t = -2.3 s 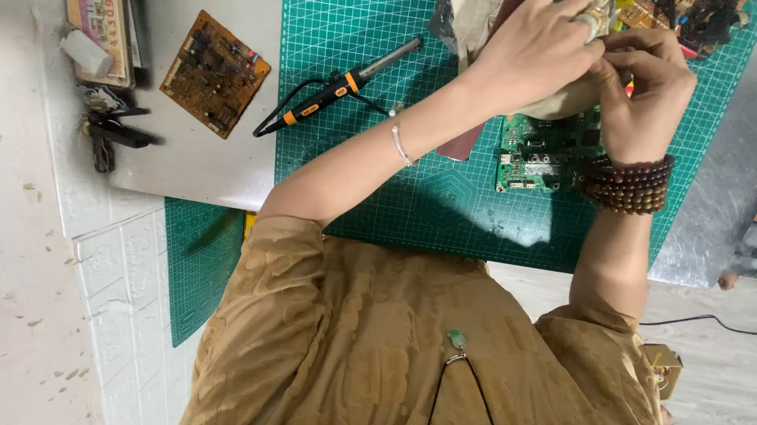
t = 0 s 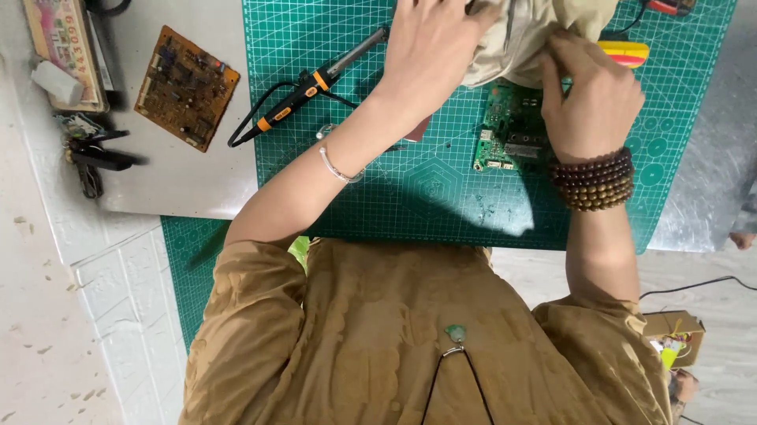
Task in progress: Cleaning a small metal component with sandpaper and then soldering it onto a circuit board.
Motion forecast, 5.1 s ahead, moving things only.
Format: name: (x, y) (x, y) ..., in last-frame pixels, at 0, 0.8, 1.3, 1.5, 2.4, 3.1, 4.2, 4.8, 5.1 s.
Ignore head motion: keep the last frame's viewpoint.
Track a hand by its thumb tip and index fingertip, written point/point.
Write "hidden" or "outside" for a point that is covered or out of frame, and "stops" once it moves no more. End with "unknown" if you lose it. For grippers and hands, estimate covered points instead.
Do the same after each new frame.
dark red sandpaper strip: (418, 128) (463, 17) (468, 7) (478, 6) outside (487, 42) stops
thin metal piece: hidden hidden hidden outside outside outside (466, 83) (455, 76) (463, 83)
green circuit board: (538, 132) (538, 132) (538, 132) (538, 132) (538, 132) (538, 132) (538, 132) (600, 115) (614, 112)
beige cloth: (532, 33) (525, 9) (503, 12) (503, 17) (494, 8) stops
left hand: (460, 25)/(487, 13) (462, 57)/(461, 27) (453, 61)/(457, 28) (455, 56)/(470, 21) (529, 41)/(515, 27) (469, 9)/outside (465, 99)/(470, 103) (455, 95)/(460, 100) (465, 97)/(470, 96)
right hand: (547, 50)/(550, 36) (500, 43)/(533, 43) (539, 29)/(540, 30) (561, 19)/(558, 28) (520, 52)/(533, 60) (498, 67)/(517, 45) (542, 140)/(558, 115) (593, 135)/(600, 106) (518, 95)/(528, 73)

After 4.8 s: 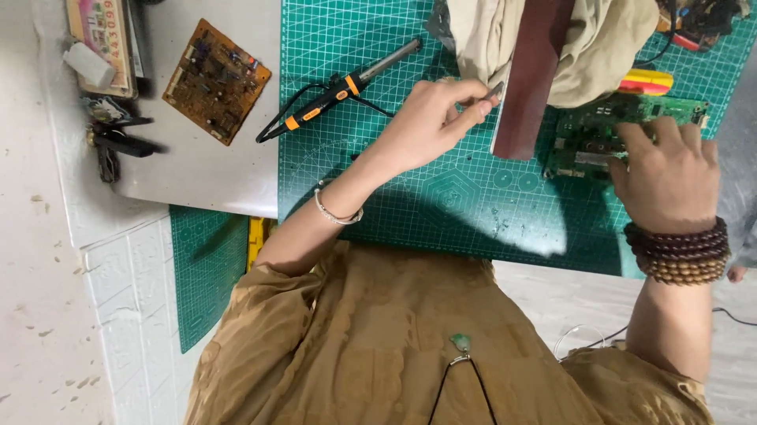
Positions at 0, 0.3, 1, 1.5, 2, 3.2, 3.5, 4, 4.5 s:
dark red sandpaper strip: (535, 57) (535, 57) (576, 56) (551, 51) (545, 41) (545, 45) (569, 56) (558, 48) (472, 56)
thin metal piece: (493, 91) (500, 98) (496, 48) (491, 48) (489, 57) (494, 62) (488, 61) (483, 68) (517, 51)
left hand: (492, 109)/(494, 114) (501, 111)/(504, 111) (494, 64)/(497, 66) (479, 54)/(484, 44) (467, 71)/(475, 56) (475, 75)/(472, 66) (472, 71)/(468, 60) (459, 77)/(457, 71) (478, 81)/(480, 70)
right hand: (614, 158)/(624, 131) (549, 113)/(560, 94) (565, 98)/(579, 75) (522, 85)/(541, 43) (535, 81)/(525, 90) (543, 96)/(544, 74) (530, 91)/(551, 76) (547, 84)/(530, 98) (532, 99)/(527, 76)

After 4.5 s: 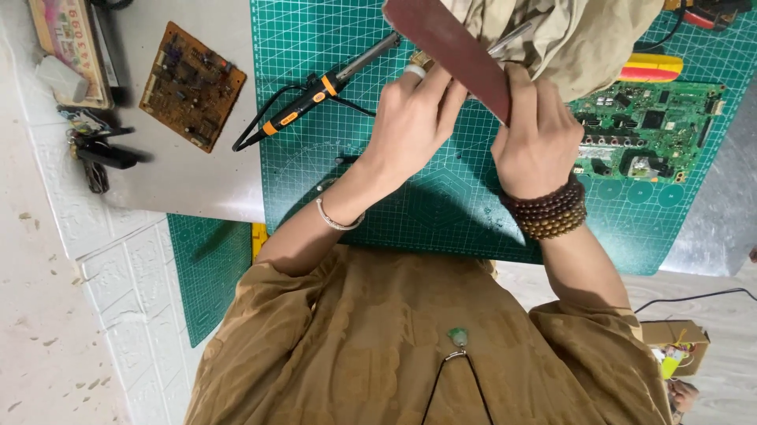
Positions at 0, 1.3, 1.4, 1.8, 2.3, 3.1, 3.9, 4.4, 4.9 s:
dark red sandpaper strip: (453, 50) (470, 31) (445, 41) (475, 33) (513, 33) (538, 31) (523, 39) (500, 43) (490, 47)
thin metal piece: (503, 41) (501, 42) (501, 42) (493, 51) (483, 61) (489, 57) (489, 62) (480, 67) (513, 47)
left hand: (461, 77)/(464, 63) (462, 81)/(473, 80) (461, 81)/(471, 75) (461, 82)/(474, 77) (457, 82)/(471, 67) (460, 80)/(475, 66) (466, 85)/(479, 64) stops
right hand: (524, 92)/(518, 67) (533, 86)/(523, 48) (533, 88)/(520, 51) (531, 83)/(525, 47) (546, 68)/(541, 41) (517, 68)/(514, 89) (510, 78)/(503, 96) (499, 84)/(493, 105) (499, 85)/(495, 103)

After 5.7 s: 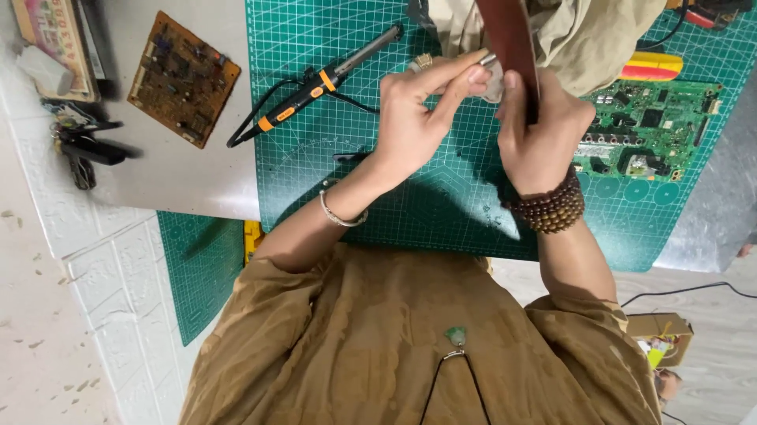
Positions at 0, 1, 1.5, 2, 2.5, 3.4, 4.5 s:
dark red sandpaper strip: (512, 41) (513, 26) (523, 28) (526, 23) (526, 23) (525, 30) (531, 26)
left hand: (475, 77)/(483, 52) (481, 79)/(487, 52) (482, 76)/(489, 53) (482, 77)/(489, 63) (480, 78)/(490, 63) (485, 81)/(495, 55) (481, 81)/(494, 71)
right hand: (507, 76)/(500, 85) (507, 73)/(502, 85) (512, 68)/(505, 79) (517, 65)/(512, 76) (519, 63)/(516, 83) (517, 67)/(509, 75) (521, 61)/(516, 68)

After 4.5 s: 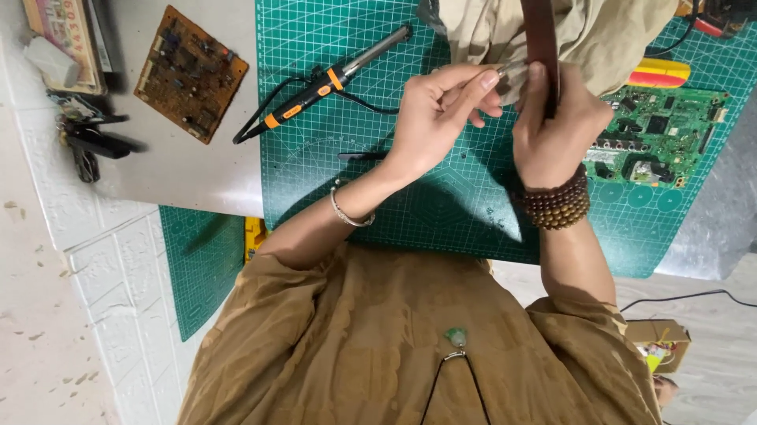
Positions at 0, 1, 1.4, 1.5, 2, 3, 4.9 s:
dark red sandpaper strip: (541, 33) (506, 33) (507, 59) (489, 35) (485, 39) (650, 23) hidden
left hand: (490, 86)/(503, 76) (491, 88)/(501, 74) (490, 88)/(501, 76) (489, 88)/(501, 73) (488, 84)/(500, 76) (479, 75)/(493, 80) (477, 74)/(494, 86)
right hand: (530, 67)/(524, 73) (520, 73)/(518, 76) (512, 80)/(513, 79) (512, 78)/(514, 77) (513, 79)/(511, 78) (611, 62)/(597, 94) unknown

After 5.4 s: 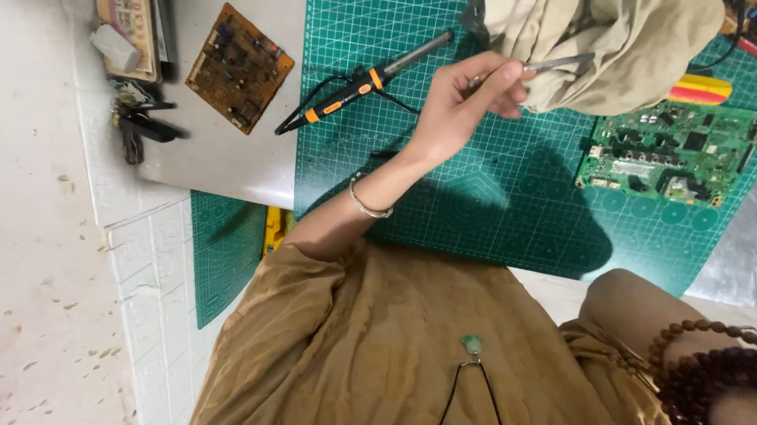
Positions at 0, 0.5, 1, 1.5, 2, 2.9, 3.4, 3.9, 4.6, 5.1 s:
dark red sandpaper strip: hidden hidden (577, 39) (574, 40) (587, 39) (539, 38) (575, 34) (578, 33) (561, 51) (559, 53)
thin metal piece: (551, 64) (537, 49) (530, 34) (531, 47) (542, 47) (522, 55) (538, 50) (539, 63) (532, 70) (529, 73)
left hand: (514, 76)/(530, 88) (499, 67)/(512, 72) (497, 54)/(509, 54) (504, 56)/(519, 66) (510, 62)/(527, 70) (509, 65)/(516, 79) (513, 69)/(521, 76) (516, 78)/(519, 76) stops

